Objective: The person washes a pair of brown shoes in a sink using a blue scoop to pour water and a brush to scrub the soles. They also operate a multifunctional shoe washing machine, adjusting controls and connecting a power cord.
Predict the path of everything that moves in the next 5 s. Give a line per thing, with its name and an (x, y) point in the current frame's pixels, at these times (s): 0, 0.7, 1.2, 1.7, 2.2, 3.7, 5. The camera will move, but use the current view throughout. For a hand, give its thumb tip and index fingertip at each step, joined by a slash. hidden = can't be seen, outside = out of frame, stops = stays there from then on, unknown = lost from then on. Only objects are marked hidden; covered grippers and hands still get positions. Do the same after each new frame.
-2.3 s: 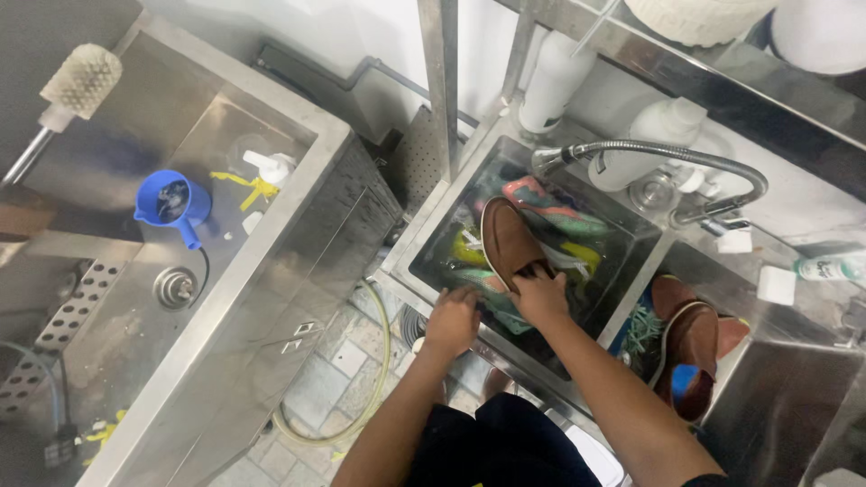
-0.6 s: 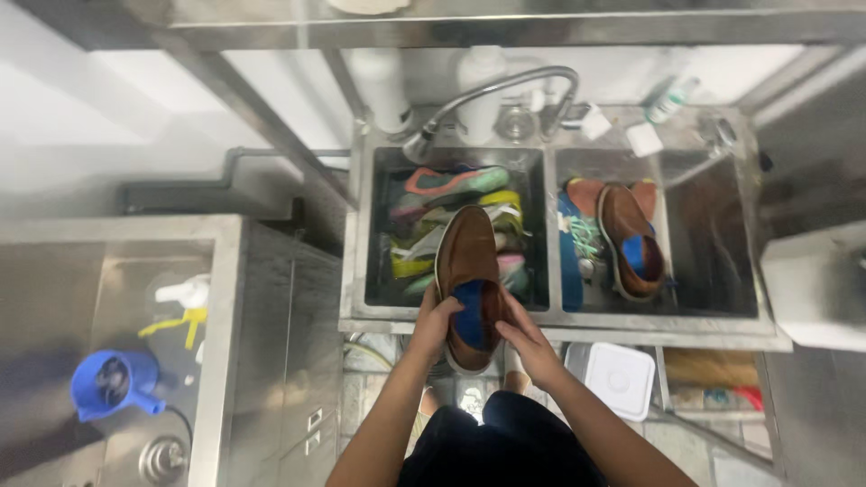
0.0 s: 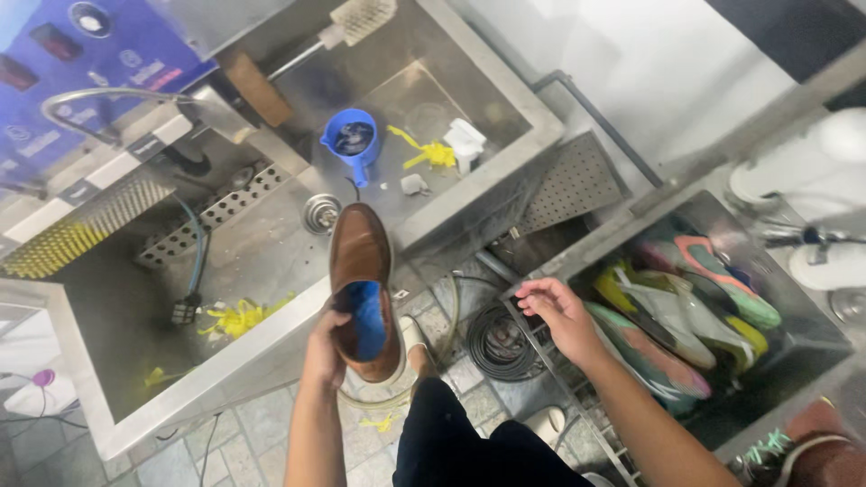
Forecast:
brown slip-on shoe: (363, 291) (282, 273) (302, 274) (307, 276) (269, 286) hidden hidden
blue plastic scoop: (352, 138) (352, 138) (361, 126) (403, 90) (396, 85) outside outside
flexible chrome faucet: (820, 235) hidden hidden hidden hidden outside outside
crumpled gray rag: (355, 137) (355, 137) (355, 137) (394, 124) stops
left hand: (344, 316)/(355, 294) (278, 285)/(286, 286) (312, 289)/(313, 283) (312, 294)/(308, 288) (253, 300)/(245, 290) outside (864, 450)/outside
right hand: (532, 299)/(524, 289) (373, 191)/(386, 185) (377, 150)/(382, 165) (426, 132)/(432, 114) (414, 132)/(428, 128) outside outside

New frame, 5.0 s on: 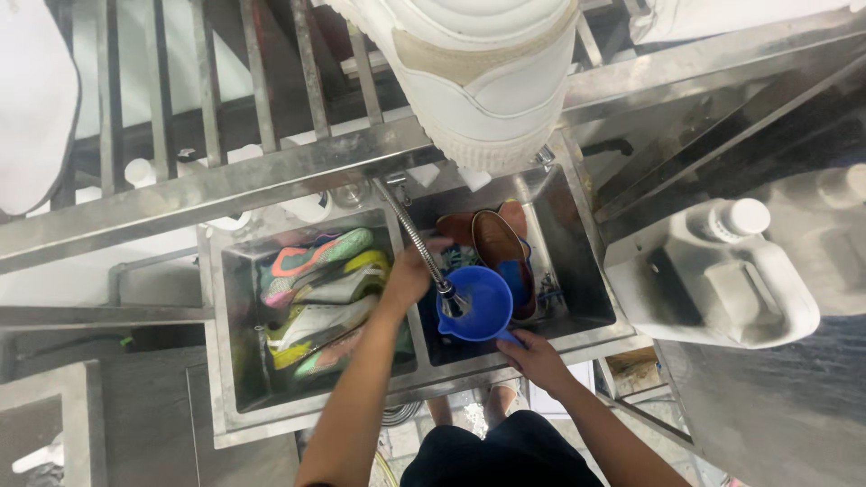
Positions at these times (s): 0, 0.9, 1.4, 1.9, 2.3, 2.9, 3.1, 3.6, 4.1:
brown slip-on shoe: (503, 254) (503, 254) (503, 254) (503, 254) (503, 254) (503, 254) (503, 254) (500, 229) (399, 348)
blue plastic scoop: (475, 303) (507, 285) (506, 276) (514, 283) (528, 272) (517, 278) (506, 284) (526, 277) (535, 276)
flexible chrome faucet: (419, 243) (436, 216) stops
left hand: (432, 265)/(446, 244) (451, 198)/(471, 226) (447, 288)/(448, 280) (444, 348)/(444, 341) (437, 358)/(436, 350) (496, 328)/(492, 315) (525, 315)/(522, 294) (517, 298)/(504, 281) (391, 402)/(380, 387)
right hand: (500, 342)/(497, 348) (532, 327)/(532, 335) (539, 322)/(531, 323) (551, 321)/(544, 322) (557, 315)/(550, 317) (547, 322)/(542, 326) (542, 323)/(537, 326) (557, 323)/(549, 325) (565, 321)/(557, 323)

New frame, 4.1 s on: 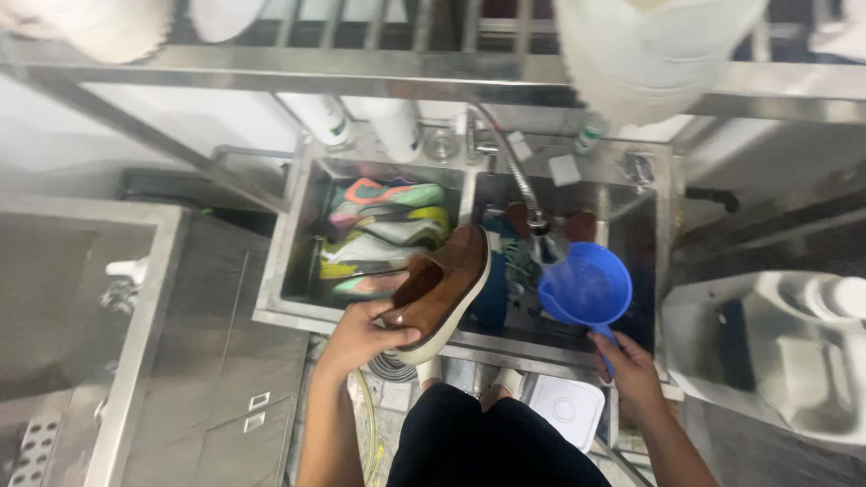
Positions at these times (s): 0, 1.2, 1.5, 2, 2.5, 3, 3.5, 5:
brown slip-on shoe: (440, 289) (269, 281) stops
blue plastic scoop: (586, 285) (560, 292) (586, 333) (667, 475) outside outside outside (555, 282)
left hand: (414, 335)/(408, 320) (276, 322)/(264, 335) (267, 322)/(257, 326) (460, 325)/(459, 315) (555, 270)/(570, 278) (550, 261)/(572, 273) (524, 269)/(535, 270) (527, 290)/(519, 262)
right hand: (599, 339)/(589, 339) (554, 343)/(546, 344) (583, 393)/(570, 388) outside outside outside outside (529, 274)/(529, 253)

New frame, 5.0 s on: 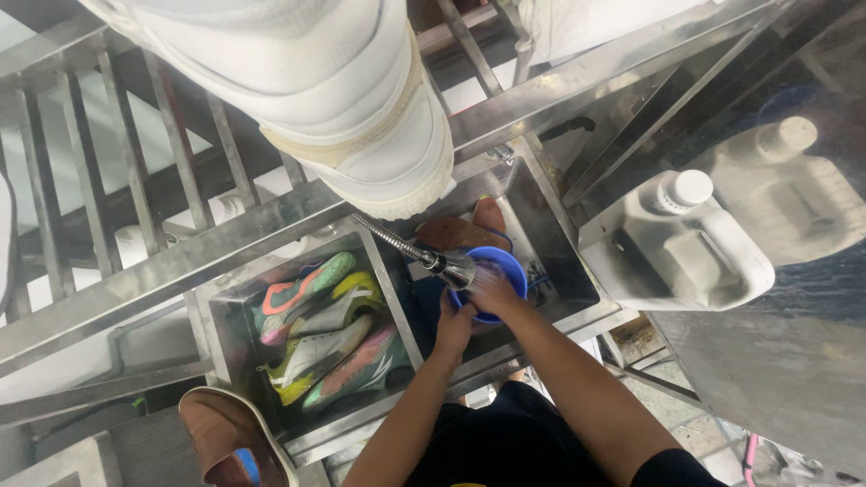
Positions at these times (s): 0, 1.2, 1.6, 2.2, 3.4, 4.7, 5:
blue plastic scoop: (490, 283) (489, 280) (491, 276) (500, 260) (517, 266) (492, 285) (507, 270)
left hand: (471, 306)/(451, 283) (441, 302)/(443, 291) (430, 316)/(436, 307) (421, 324)/(430, 318) (469, 259)/(474, 247) (491, 275)/(491, 265) (474, 280)/(472, 265)
right hand: (467, 286)/(456, 268) (505, 304)/(508, 310) (505, 300)/(509, 309) (505, 284)/(502, 293) (524, 292)/(526, 299) (501, 310)/(519, 296) (514, 293)/(540, 275)

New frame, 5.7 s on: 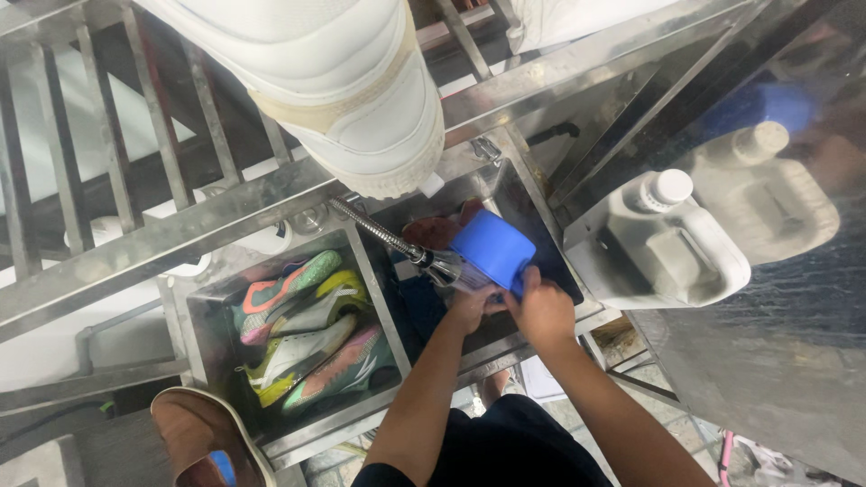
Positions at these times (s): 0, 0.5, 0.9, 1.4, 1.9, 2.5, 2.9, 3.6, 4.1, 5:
blue plastic scoop: (492, 250) (433, 257) (445, 258) (492, 282) (483, 277) (486, 268) (473, 270) (472, 273) (476, 277) (512, 268)
left hand: (499, 287)/(497, 272) (415, 278)/(406, 277) (423, 279)/(410, 268) (473, 272)/(467, 263) (468, 268)/(464, 267) (397, 277)/(406, 283) (407, 285)/(417, 281) (400, 288)/(408, 281) (422, 289)/(432, 283) (470, 265)/(476, 265)
right hand: (504, 293)/(528, 278) (463, 281)/(460, 270) (461, 284)/(459, 279) (509, 302)/(529, 318) (499, 296)/(507, 315) (501, 289)/(506, 308) (492, 291)/(497, 311) (489, 293)/(494, 313) (492, 296)/(499, 318) (516, 301)/(529, 299)

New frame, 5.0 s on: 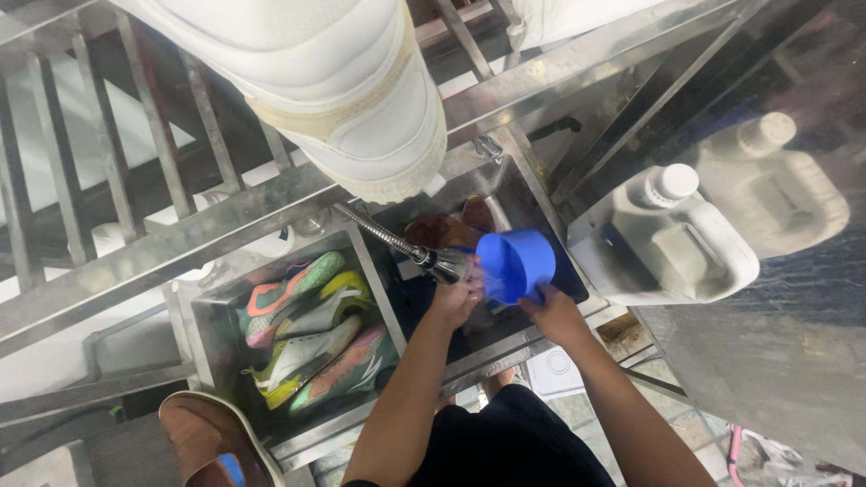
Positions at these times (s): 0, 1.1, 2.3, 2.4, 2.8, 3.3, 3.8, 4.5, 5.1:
blue plastic scoop: (516, 265) (445, 218) (489, 253) (484, 260) (476, 277) (477, 271) (488, 272) (537, 237) (485, 266)
left hand: (473, 263)/(479, 263) (390, 312)/(394, 303) (399, 313)/(406, 303) (400, 313)/(407, 303) (410, 317)/(416, 307) (409, 321)/(415, 310) (413, 323)/(419, 312) (481, 265)/(488, 264) (399, 263)/(392, 252)
right hand: (519, 299)/(532, 296) (457, 258)/(446, 257) (502, 286)/(501, 303) (500, 290)/(501, 305) (496, 299)/(494, 317) (494, 296)/(493, 312) (505, 293)/(503, 310) (548, 286)/(571, 272) (508, 295)/(509, 295)

